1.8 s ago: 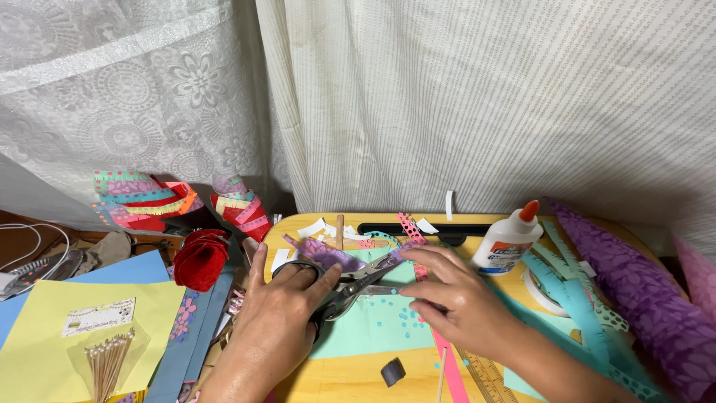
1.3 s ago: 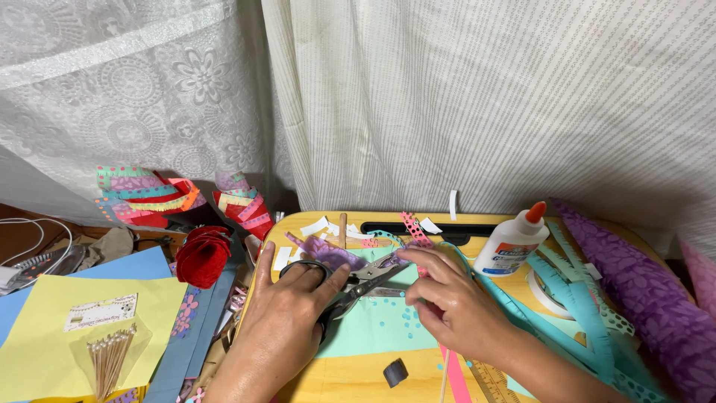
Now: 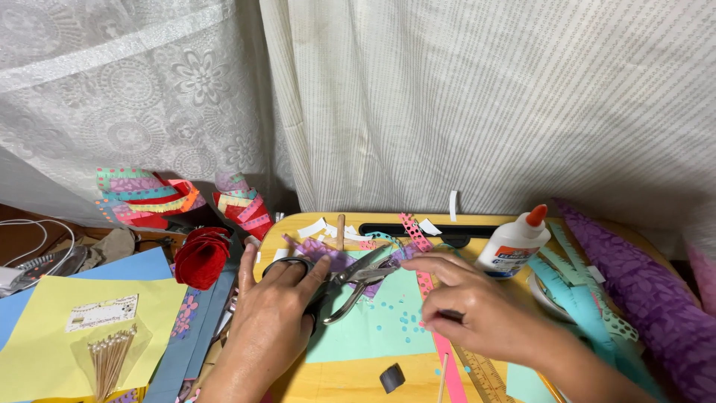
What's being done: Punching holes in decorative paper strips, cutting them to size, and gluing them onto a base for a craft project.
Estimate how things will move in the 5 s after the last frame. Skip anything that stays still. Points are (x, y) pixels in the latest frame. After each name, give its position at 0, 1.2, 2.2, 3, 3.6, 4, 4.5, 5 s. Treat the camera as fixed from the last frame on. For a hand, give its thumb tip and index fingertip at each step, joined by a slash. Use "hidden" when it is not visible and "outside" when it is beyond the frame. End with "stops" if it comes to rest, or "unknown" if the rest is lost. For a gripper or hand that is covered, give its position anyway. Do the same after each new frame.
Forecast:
black-handled scissors: (332, 284) (327, 283) (332, 281) (317, 269) (303, 264) (288, 268) (293, 293) (297, 296)
left hand: (294, 314)/(325, 259) (294, 313)/(319, 258) (294, 315)/(319, 261) (286, 307)/(308, 246) (279, 302)/(292, 248) (263, 310)/(263, 277) (277, 317)/(274, 302) (281, 325)/(271, 320)
right hand: (423, 321)/(434, 328) (419, 320)/(423, 329) (440, 366)/(452, 373) (449, 368)/(454, 376) (421, 309)/(411, 317) (444, 321)/(459, 319) (496, 399)/(486, 359) (464, 340)/(479, 323)

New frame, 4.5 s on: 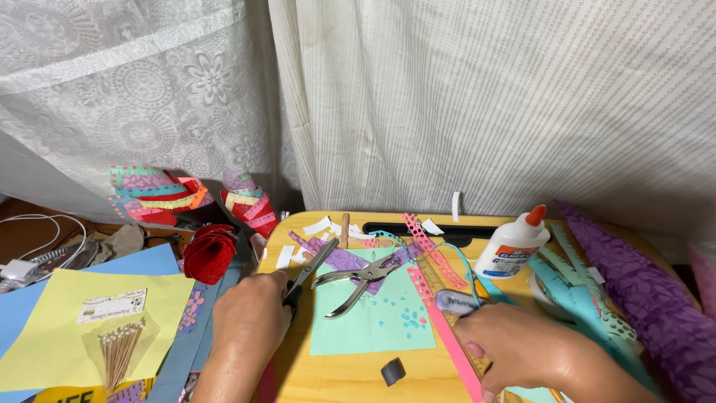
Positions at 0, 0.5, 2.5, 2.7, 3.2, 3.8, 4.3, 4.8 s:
thin wooden skewer: (451, 372) (451, 372) hidden (520, 389) (479, 352) (600, 351) (580, 311) (557, 299)
left hand: (282, 311)/(279, 297) (285, 319)/(276, 314) (480, 401)/(497, 395) (460, 356)/(464, 352) (398, 306)/(424, 295) (403, 303)/(415, 275) (400, 296)/(405, 276) (401, 297)/(404, 280)
right hand: (494, 394)/(485, 356) (464, 336)/(478, 320) (508, 293)/(525, 301) (534, 312)/(539, 328) (514, 401)/(496, 367) outside/(609, 399) (568, 359)/(558, 330) (563, 353)/(542, 307)

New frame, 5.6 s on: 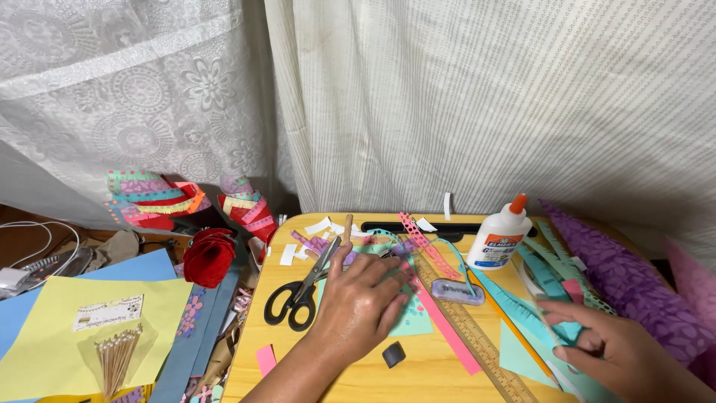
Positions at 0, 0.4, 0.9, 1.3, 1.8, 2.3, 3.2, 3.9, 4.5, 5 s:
teal fringed paper strip: (562, 313) (562, 313) (562, 313) (594, 342) (658, 312) (649, 257) (574, 272) (581, 262) (612, 310) (612, 310)
left hand: (406, 295)/(407, 280) (406, 296)/(404, 282) (402, 296)/(403, 282) (400, 295)/(400, 282) (399, 295)/(399, 282) (398, 294)/(399, 282) (357, 259)/(360, 252) (359, 264)/(362, 259) stops
right hand: (560, 353)/(541, 303) (569, 371)/(549, 325) (566, 392)/(545, 335) (611, 374)/(586, 358) (696, 333)/(679, 309) (671, 284)/(680, 267) (580, 296)/(576, 296) (603, 304)/(570, 289) (541, 303)/(534, 295) (472, 335)/(450, 328)

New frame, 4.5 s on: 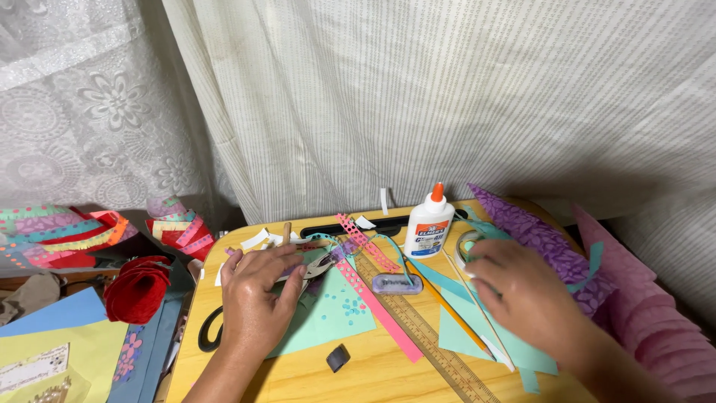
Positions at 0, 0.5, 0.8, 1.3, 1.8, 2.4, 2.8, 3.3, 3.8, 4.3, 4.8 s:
mint paper flower cutout: hidden hidden hidden (485, 246) (368, 305) (353, 297) (359, 289) (362, 288) (365, 292) (358, 300) (356, 302)
left hand: (302, 270)/(305, 265) (306, 272)/(307, 266) (304, 274)/(307, 268) (308, 275)/(310, 269) (361, 313)/(361, 280) (339, 301)/(343, 309) (357, 311)/(355, 301) (350, 306)/(353, 296) (360, 312)/(358, 295) (349, 299)/(351, 303) (340, 293)/(341, 294)
right hand: (478, 281)/(471, 275) (420, 323)/(399, 320) (496, 252)/(484, 258) (484, 249)/(486, 252) (381, 302)/(380, 301) (359, 298)/(361, 293) (365, 294)/(358, 284) (369, 297)/(359, 286) (362, 293)/(361, 293) (360, 300)/(357, 293) (364, 290)/(364, 310)

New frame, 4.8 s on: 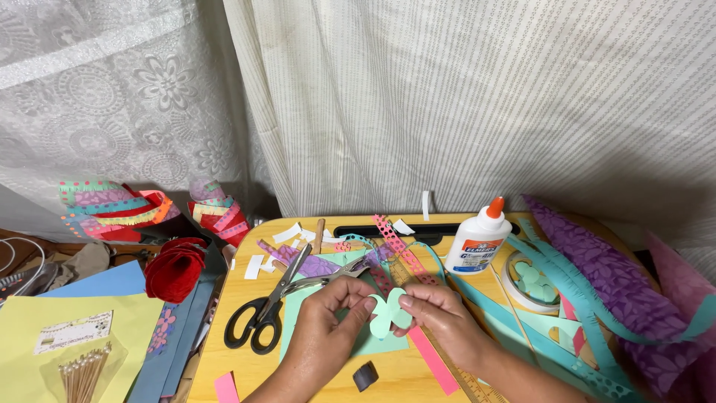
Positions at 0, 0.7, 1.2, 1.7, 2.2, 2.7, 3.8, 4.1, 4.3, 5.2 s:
mint paper flower cutout: (389, 312) (392, 313) (397, 307) (401, 301) (405, 295) (405, 298) (392, 313) stops
white glue bottle with orange cap: (478, 241) (478, 241) (478, 241) (483, 245) (372, 248) (336, 249) stops
left hand: (374, 300)/(375, 302) (386, 301)/(389, 299) (448, 199)/(480, 247) (477, 200)/(490, 259) (373, 248)/(362, 212) (350, 269)/(336, 248) (357, 272)/(343, 254) stops
right hand: (399, 300)/(397, 322) (386, 315)/(386, 317) (400, 315)/(396, 299) (387, 311)/(389, 316) (394, 306)/(385, 290) (399, 306)/(419, 298) (394, 318)/(389, 292) stops

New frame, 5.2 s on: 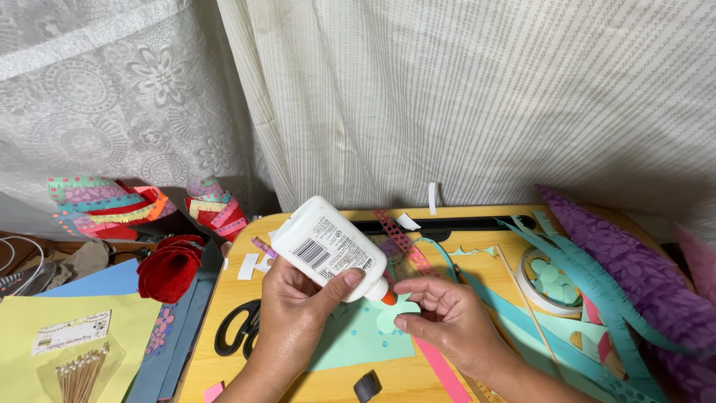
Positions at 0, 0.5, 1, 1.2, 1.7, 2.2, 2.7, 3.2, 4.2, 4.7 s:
mint paper flower cutout: (396, 315) (395, 313) (395, 314) (395, 315) (396, 314) (406, 304) (396, 289) hidden hidden hidden
white glue bottle with orange cap: (331, 251) (331, 252) (331, 252) (332, 253) (333, 253) (341, 262) (402, 351) (410, 334) (406, 339) (402, 334)
left hand: (357, 274)/(339, 257) (357, 275)/(339, 259) (358, 276)/(342, 263) (358, 277)/(341, 261) (359, 277)/(341, 263) (355, 275)/(297, 229) (392, 299)/(410, 290) (375, 331)/(398, 285) (405, 335)/(397, 317) (392, 322)/(396, 306)
right hand: (396, 323)/(394, 290) (396, 323)/(393, 290) (396, 324)/(393, 291) (396, 324)/(393, 291) (397, 323)/(393, 290) (396, 328)/(398, 279) (396, 338)/(394, 294) (391, 359)/(387, 316) (391, 360)/(384, 327) (393, 357)/(388, 333)

